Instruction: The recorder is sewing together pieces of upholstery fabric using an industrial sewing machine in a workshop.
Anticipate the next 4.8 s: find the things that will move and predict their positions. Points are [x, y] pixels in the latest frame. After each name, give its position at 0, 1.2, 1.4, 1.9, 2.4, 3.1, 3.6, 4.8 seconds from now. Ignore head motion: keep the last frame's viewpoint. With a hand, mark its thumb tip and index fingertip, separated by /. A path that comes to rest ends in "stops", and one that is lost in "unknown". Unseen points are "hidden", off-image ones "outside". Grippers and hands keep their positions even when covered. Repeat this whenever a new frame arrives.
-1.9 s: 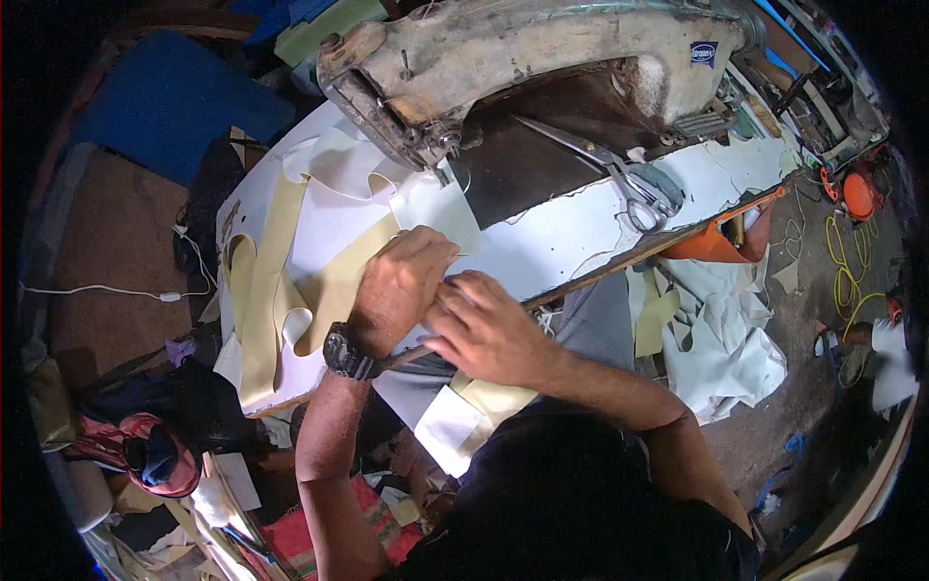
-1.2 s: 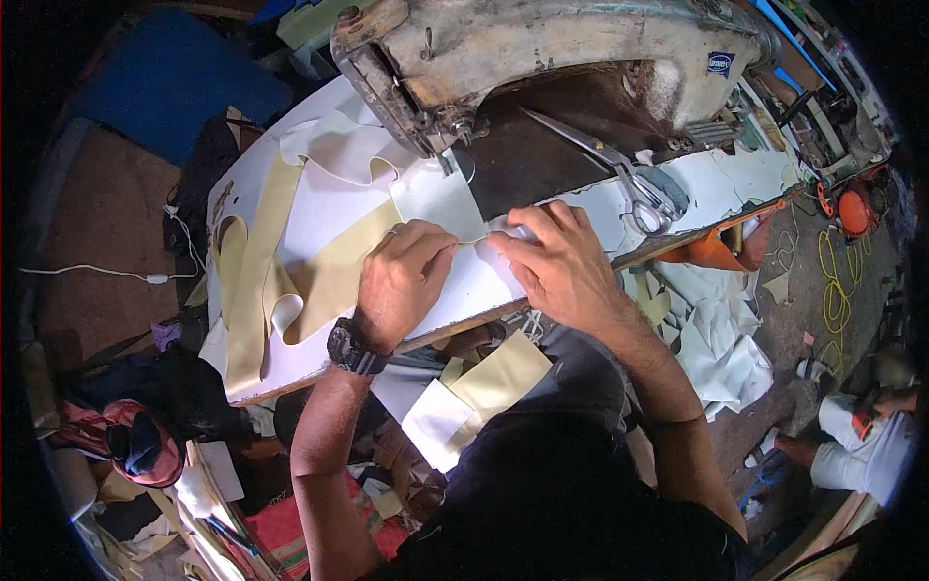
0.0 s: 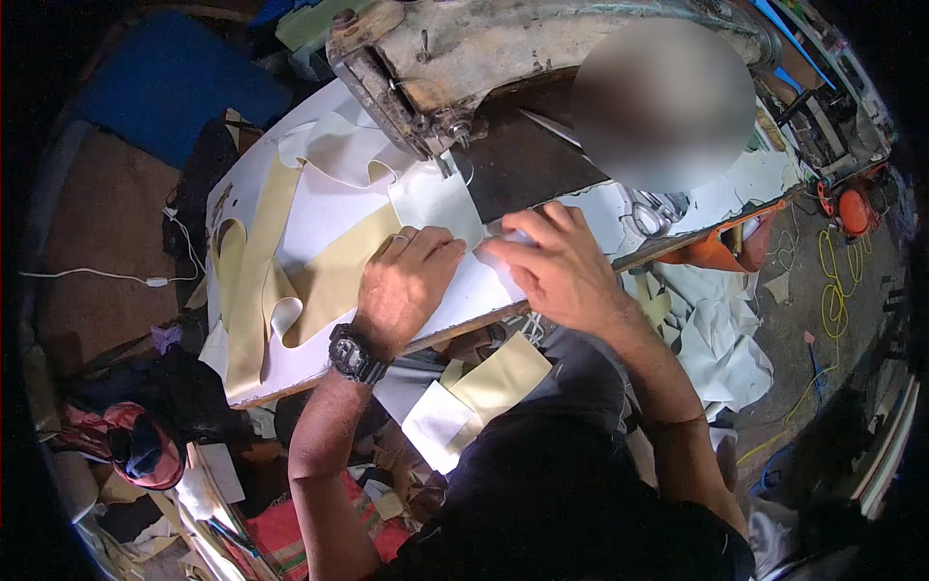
right hand: [515, 267]/[497, 250] [494, 243]/[490, 231] [495, 243]/[493, 234] [499, 245]/[484, 233] [489, 240]/[482, 225] [518, 247]/[502, 235] [695, 156]/[705, 125] [689, 161]/[695, 129]

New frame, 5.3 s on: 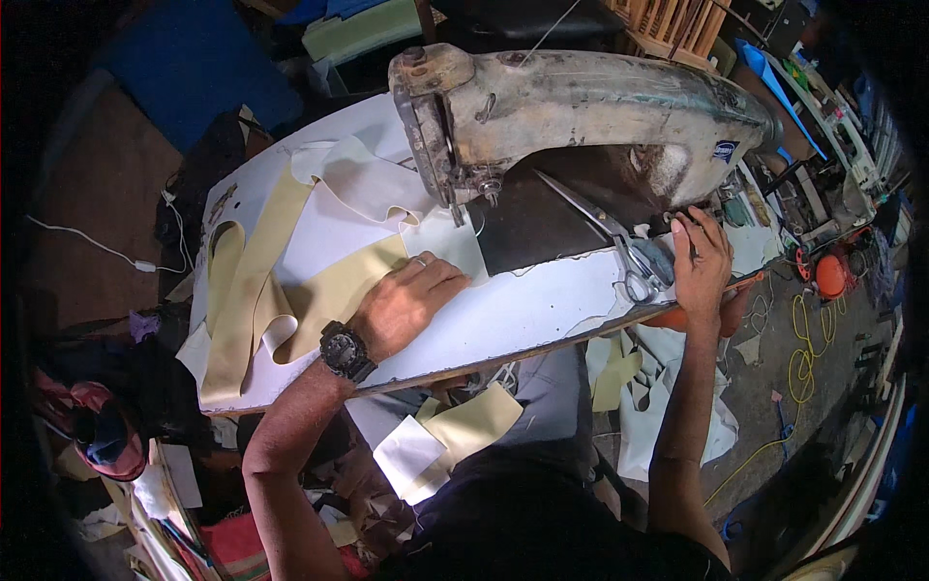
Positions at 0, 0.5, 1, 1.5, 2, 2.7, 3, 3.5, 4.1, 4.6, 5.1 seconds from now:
long cream and white fabric strip: [357, 276] [356, 278] [352, 272] [343, 262] [334, 252] [328, 251] [330, 251] [331, 250] [325, 259] [296, 278] [352, 252]
left hand: [434, 301]/[461, 279] [435, 304]/[462, 283] [430, 292]/[457, 274] [425, 268]/[453, 249] [418, 247]/[447, 226] [416, 239]/[442, 217] [420, 235]/[444, 215] [429, 227]/[444, 209] [413, 227]/[431, 203] [384, 261]/[396, 256] [364, 330]/[383, 323]

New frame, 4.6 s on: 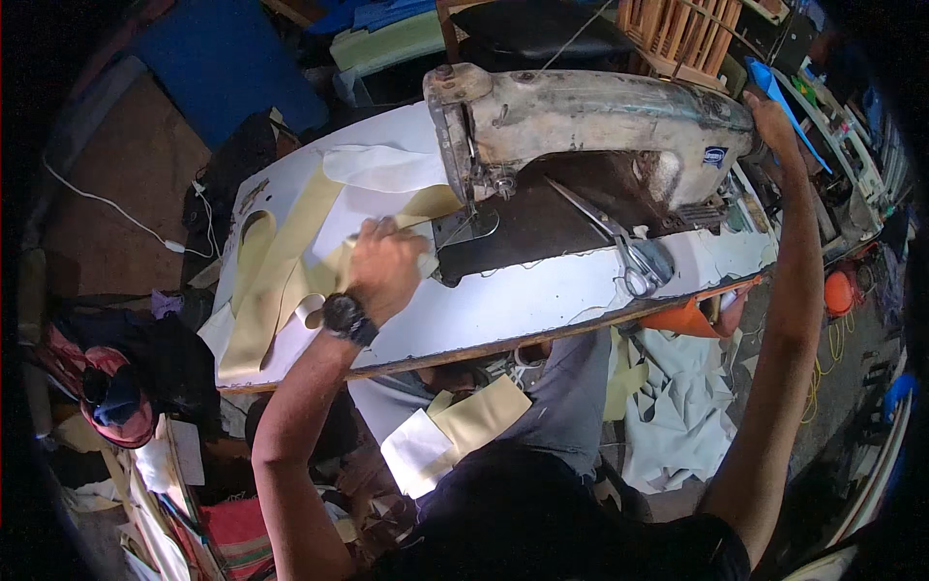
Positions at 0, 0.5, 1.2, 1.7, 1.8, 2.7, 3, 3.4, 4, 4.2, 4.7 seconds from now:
long cream and white fabric strip: [327, 261] [381, 240] [334, 315] [341, 314] [338, 316] [348, 361] [287, 307] [323, 307] [339, 315] [332, 316] [331, 321]
large metal scissors: [621, 240] [621, 240] [655, 272] [526, 355] [517, 353] [628, 241] stops
left hand: [409, 252]/[420, 249] [387, 312]/[404, 307] [428, 355]/[436, 339] [431, 345]/[430, 336] [429, 351]/[428, 342] [547, 475]/[555, 464] [487, 458]/[491, 442] [406, 294]/[405, 265] [245, 455]/[230, 443] [189, 538]/[179, 537] [156, 567]/[163, 579]
right hand: [747, 97]/[751, 98] [750, 94]/[760, 104] [663, 304]/[673, 307] [563, 408]/[570, 404] [558, 408]/[566, 397] [392, 299]/[398, 272] [435, 258]/[432, 255] [511, 318]/[506, 309] [534, 240]/[527, 223] [488, 241]/[485, 226] [495, 253]/[489, 240]

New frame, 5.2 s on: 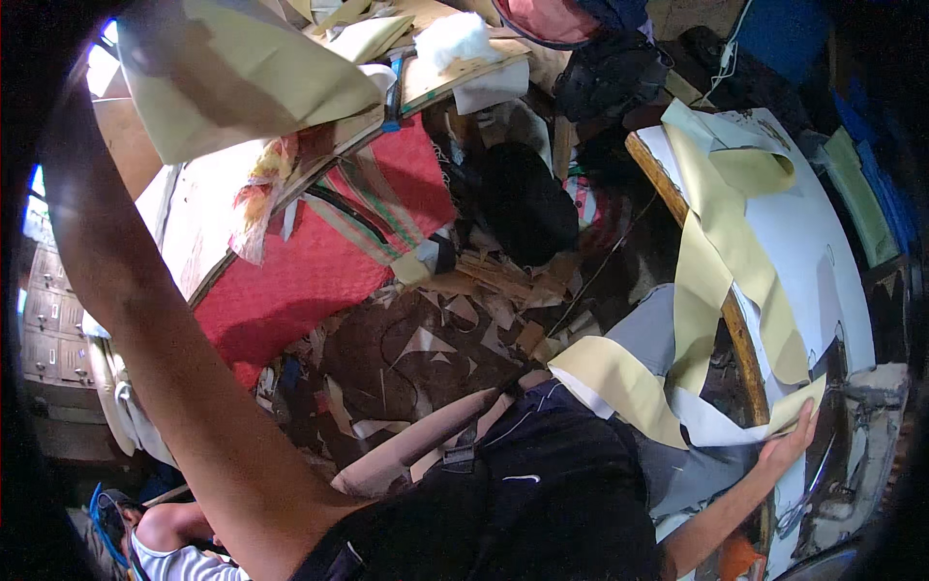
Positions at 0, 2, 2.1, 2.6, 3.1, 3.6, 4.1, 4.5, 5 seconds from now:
long cream and white fabric strip: [714, 261] [662, 461] [662, 461] [662, 461] [662, 461] [702, 465] [816, 341] [841, 332] [881, 279]
large cream fabric panel: [239, 80] [677, 192] [649, 191] [780, 216] [724, 252] [699, 213] stops
right hand: [787, 365]/[783, 352] [561, 392]/[578, 374] [564, 403]/[574, 400] [698, 408]/[679, 391] [651, 408]/[631, 404] [755, 449]/[760, 417] [870, 403]/[874, 377] [895, 385]/[890, 362] [889, 369]/[890, 344]

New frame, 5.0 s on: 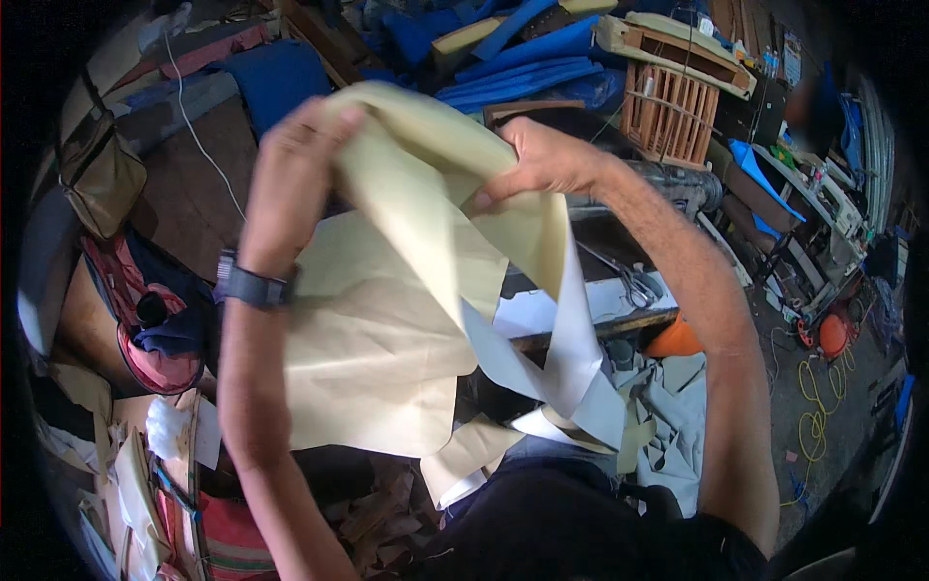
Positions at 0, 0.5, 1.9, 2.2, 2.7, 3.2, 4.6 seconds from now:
long cream and white fabric strip: [436, 182] [342, 120] [499, 489] [541, 557] [544, 571] [484, 390] [331, 349]
left hand: [365, 118]/[378, 120] [143, 99]/[139, 103] [234, 416]/[245, 401] [272, 561]/[287, 554] [267, 558]/[285, 561] [213, 405]/[207, 381] [313, 267]/[308, 279]
right hand: [477, 202]/[472, 188] [497, 145]/[501, 140] [682, 310]/[667, 306] [654, 300]/[642, 303] [635, 307]/[624, 309] [653, 237]/[644, 251] [377, 410]/[365, 364]

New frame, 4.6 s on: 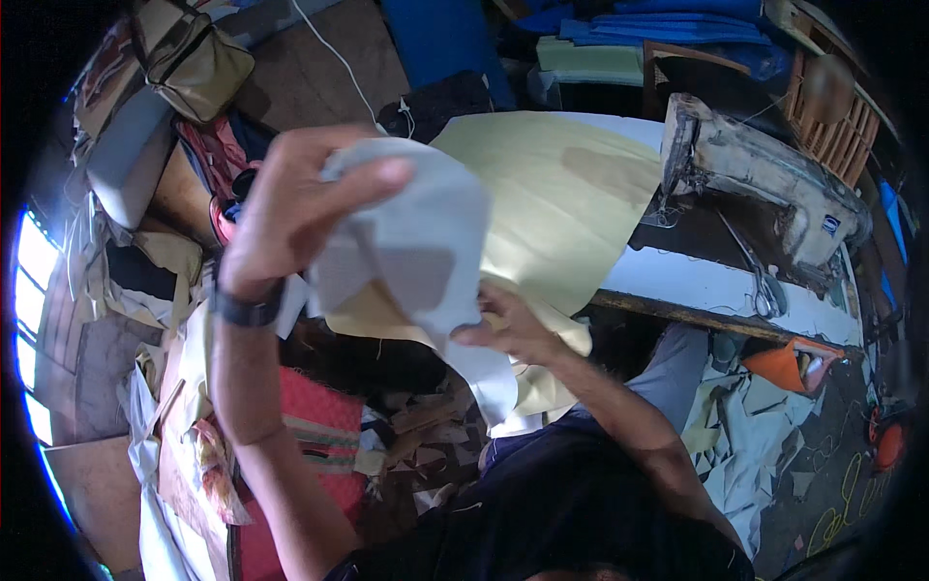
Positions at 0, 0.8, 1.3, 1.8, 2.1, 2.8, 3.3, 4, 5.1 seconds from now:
long cream and white fabric strip: [428, 254] [577, 171] [557, 256] [553, 265] [581, 236] [577, 231] [580, 229] [560, 272] [575, 288]
large cream fabric panel: [544, 211] [544, 211] [544, 211] [544, 211] [544, 211] [544, 211] [544, 211] [544, 211] [550, 255]
left hand: [405, 170]/[406, 181] [447, 61]/[444, 63] [504, 162]/[499, 157] [488, 177]/[476, 180] [480, 150]/[469, 153] [486, 171]/[467, 174] [489, 158]/[476, 155] [471, 153]/[461, 149] [518, 180]/[517, 172]
right hand: [460, 328]/[462, 276] [613, 231]/[609, 236] [604, 364]/[601, 349] [645, 370]/[638, 357] [671, 305]/[680, 298] [684, 311]/[689, 307] [682, 310]/[690, 309] [634, 356]/[634, 353] [628, 422]/[627, 430]

